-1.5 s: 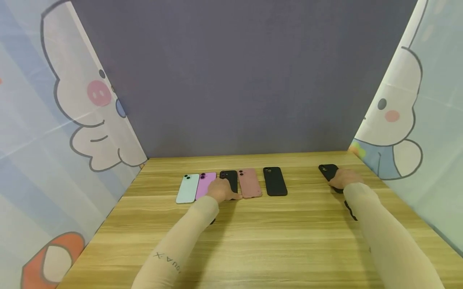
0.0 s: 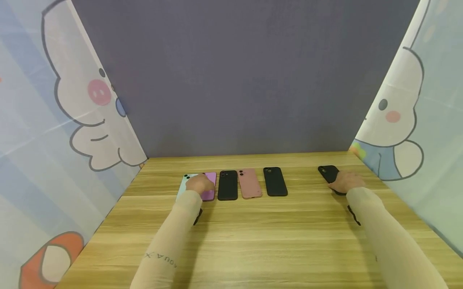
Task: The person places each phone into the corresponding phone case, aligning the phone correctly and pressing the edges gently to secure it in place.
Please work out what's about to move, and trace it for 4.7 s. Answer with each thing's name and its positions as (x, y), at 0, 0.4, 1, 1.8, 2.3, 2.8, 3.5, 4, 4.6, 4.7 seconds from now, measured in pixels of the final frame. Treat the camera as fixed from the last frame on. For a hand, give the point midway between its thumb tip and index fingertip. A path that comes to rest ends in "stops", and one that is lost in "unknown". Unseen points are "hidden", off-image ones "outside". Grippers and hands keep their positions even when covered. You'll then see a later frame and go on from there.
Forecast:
purple phone: (208, 185) (209, 184) (209, 184) (209, 183) (209, 182) (208, 181) (210, 175) (215, 174) (220, 173) (221, 172)
black phone case: (333, 179) (333, 179) (333, 179) (325, 180) (314, 181) (306, 180) (295, 176) (286, 174) (274, 170) (273, 169)
left hand: (207, 189) (208, 190) (209, 189) (203, 188) (201, 184) (201, 183) (200, 176) (204, 174) (210, 175) (211, 174)
right hand: (342, 186) (342, 185) (342, 184) (332, 187) (318, 192) (310, 191) (298, 185) (289, 179) (278, 176) (276, 176)

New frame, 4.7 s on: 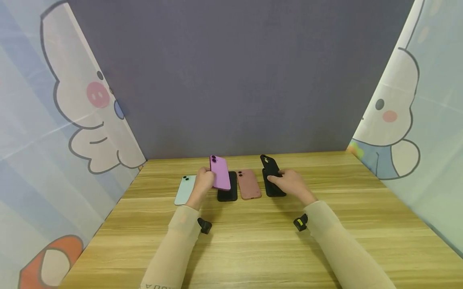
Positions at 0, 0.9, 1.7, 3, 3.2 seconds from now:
purple phone: (221, 173) (232, 170) (239, 169) stops
black phone case: (272, 169) (259, 167) (254, 167) (249, 168) (249, 168)
left hand: (211, 175) (225, 171) (232, 170) (236, 170) (236, 170)
right hand: (275, 176) (262, 172) (254, 169) (248, 171) (248, 171)

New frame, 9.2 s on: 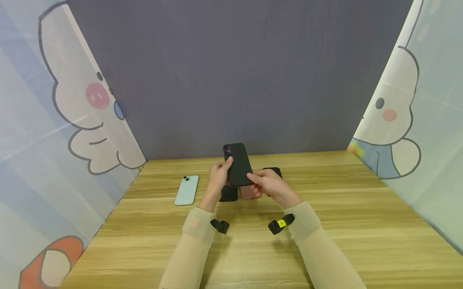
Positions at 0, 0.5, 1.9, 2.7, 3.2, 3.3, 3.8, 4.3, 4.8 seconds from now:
left hand: (231, 164) (230, 163) (223, 160) stops
right hand: (247, 182) (246, 180) (251, 179) (252, 178) (256, 174) (258, 172) (260, 172) (261, 171) (265, 168)

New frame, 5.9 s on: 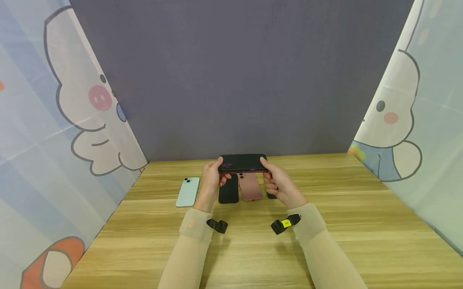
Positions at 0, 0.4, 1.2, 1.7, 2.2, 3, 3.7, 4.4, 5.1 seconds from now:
left hand: (224, 162) (223, 162) (223, 161) (223, 161) (222, 160) (225, 165) (225, 163) (228, 166) (235, 172)
right hand: (267, 169) (267, 169) (267, 169) (265, 170) (265, 170) (268, 166) (265, 168) (266, 163) (254, 170)

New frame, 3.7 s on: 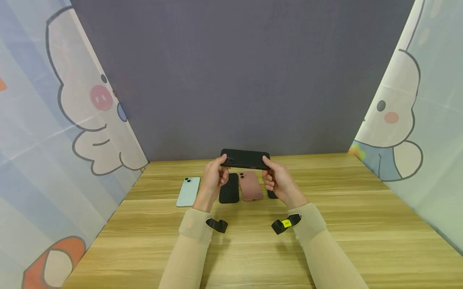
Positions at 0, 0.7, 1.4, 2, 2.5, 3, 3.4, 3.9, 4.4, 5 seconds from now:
black phone case: (245, 159) (251, 165) (245, 164) (244, 166) (250, 172) (261, 173) (273, 174) (285, 174) (297, 180) (305, 183)
left hand: (226, 163) (229, 165) (235, 171) (240, 174) (247, 179) (237, 181) (219, 183) (195, 186) (184, 192) (185, 195)
right hand: (266, 167) (267, 163) (255, 170) (247, 185) (254, 190) (263, 188) (275, 188) (290, 190) (302, 193) (307, 196)

